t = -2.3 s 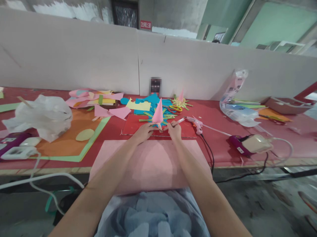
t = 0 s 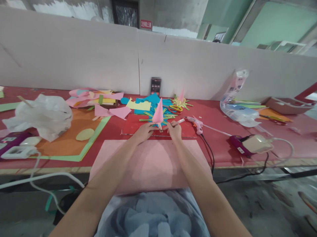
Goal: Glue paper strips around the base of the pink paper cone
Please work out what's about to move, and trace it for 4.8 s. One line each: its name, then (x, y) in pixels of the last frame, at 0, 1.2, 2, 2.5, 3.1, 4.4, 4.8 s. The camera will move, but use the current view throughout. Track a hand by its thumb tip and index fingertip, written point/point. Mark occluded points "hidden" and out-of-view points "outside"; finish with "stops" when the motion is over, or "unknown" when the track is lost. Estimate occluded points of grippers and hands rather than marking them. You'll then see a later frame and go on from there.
right hand: (168, 123)/(171, 128) (168, 123)/(170, 128) (169, 124)/(171, 128) (169, 124)/(172, 128) (168, 123)/(171, 128) (174, 118)/(172, 120) (172, 120)/(170, 120)

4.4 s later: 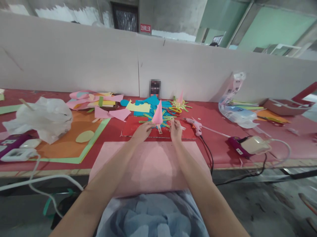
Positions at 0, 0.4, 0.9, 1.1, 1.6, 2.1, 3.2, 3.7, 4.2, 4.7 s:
marker pen: (173, 124) (172, 128) (168, 130) (168, 130) (169, 130) (164, 134) (171, 129) stops
left hand: (150, 128)/(157, 126) (149, 128)/(154, 127) (148, 126)/(152, 125) (145, 125)/(149, 122) (144, 121)/(145, 118) (144, 120)/(138, 111) (144, 121)/(144, 115) (147, 122)/(146, 117) stops
right hand: (173, 120)/(171, 122) (171, 122)/(169, 122) (169, 128)/(168, 126) (167, 126)/(166, 126) (166, 122)/(167, 123) (156, 130)/(156, 129) (166, 123)/(168, 126) (165, 123)/(168, 124) stops

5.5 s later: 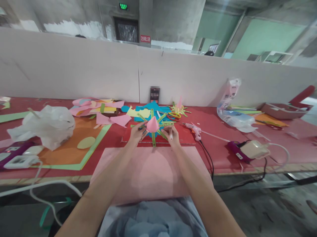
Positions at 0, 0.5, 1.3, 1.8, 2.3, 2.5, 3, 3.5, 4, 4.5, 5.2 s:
pink paper cone with radiating strips: (153, 125) (153, 125) (158, 124) (160, 124) (160, 124) (161, 124) (162, 124) stops
yellow paper sheet with cutouts: (138, 113) (138, 113) (138, 113) (138, 113) (138, 113) (138, 113) (138, 113) (141, 112) (145, 110) (143, 115) (151, 130)
marker pen: (170, 135) (170, 135) (172, 133) (178, 129) (185, 130) stops
left hand: (147, 127)/(148, 122) (146, 127)/(148, 122) (146, 129)/(148, 124) (148, 133)/(152, 129) (148, 133)/(153, 130) (150, 134)/(155, 130) (146, 124)/(147, 120) (150, 120)/(147, 119) (138, 117)/(139, 113) (130, 120)/(129, 117) (141, 127)/(138, 118)
right hand: (162, 130)/(166, 129) (162, 130)/(165, 129) (166, 129)/(169, 129) (173, 132)/(173, 125) (176, 129)/(182, 124) (176, 129)/(183, 125) (167, 135)/(165, 135) (167, 135)/(163, 136) (167, 134)/(163, 135) (167, 134)/(165, 133) (160, 133)/(159, 127)

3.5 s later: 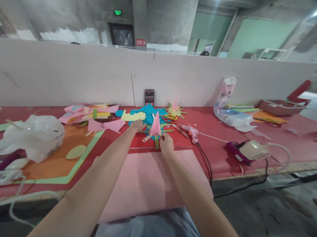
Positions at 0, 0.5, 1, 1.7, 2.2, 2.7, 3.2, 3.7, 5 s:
yellow paper sheet with cutouts: (133, 117) (136, 114) (134, 120) (143, 136) (146, 127) (146, 125) (147, 125) (150, 136) (148, 159)
left hand: (145, 123)/(143, 122) (132, 121)/(134, 117) (123, 125)/(122, 122) (135, 132)/(132, 123) (141, 136)/(141, 132) (143, 134)/(143, 132) (141, 134)/(142, 135) (138, 130)/(143, 134) (151, 143)/(153, 140)
right hand: (163, 139)/(159, 140) (163, 138)/(159, 139) (163, 137)/(160, 136) (155, 137)/(154, 131) (158, 135)/(158, 133) (157, 134)/(159, 137) (163, 132)/(162, 132) (165, 131)/(163, 133) (158, 131)/(155, 136)

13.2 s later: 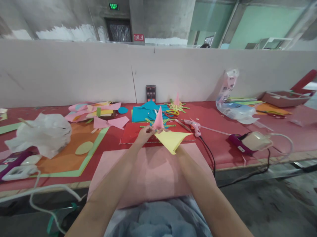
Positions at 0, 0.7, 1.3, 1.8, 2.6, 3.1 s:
yellow paper sheet with cutouts: (172, 141) (177, 135) (178, 135) (178, 135) (170, 143) (171, 143)

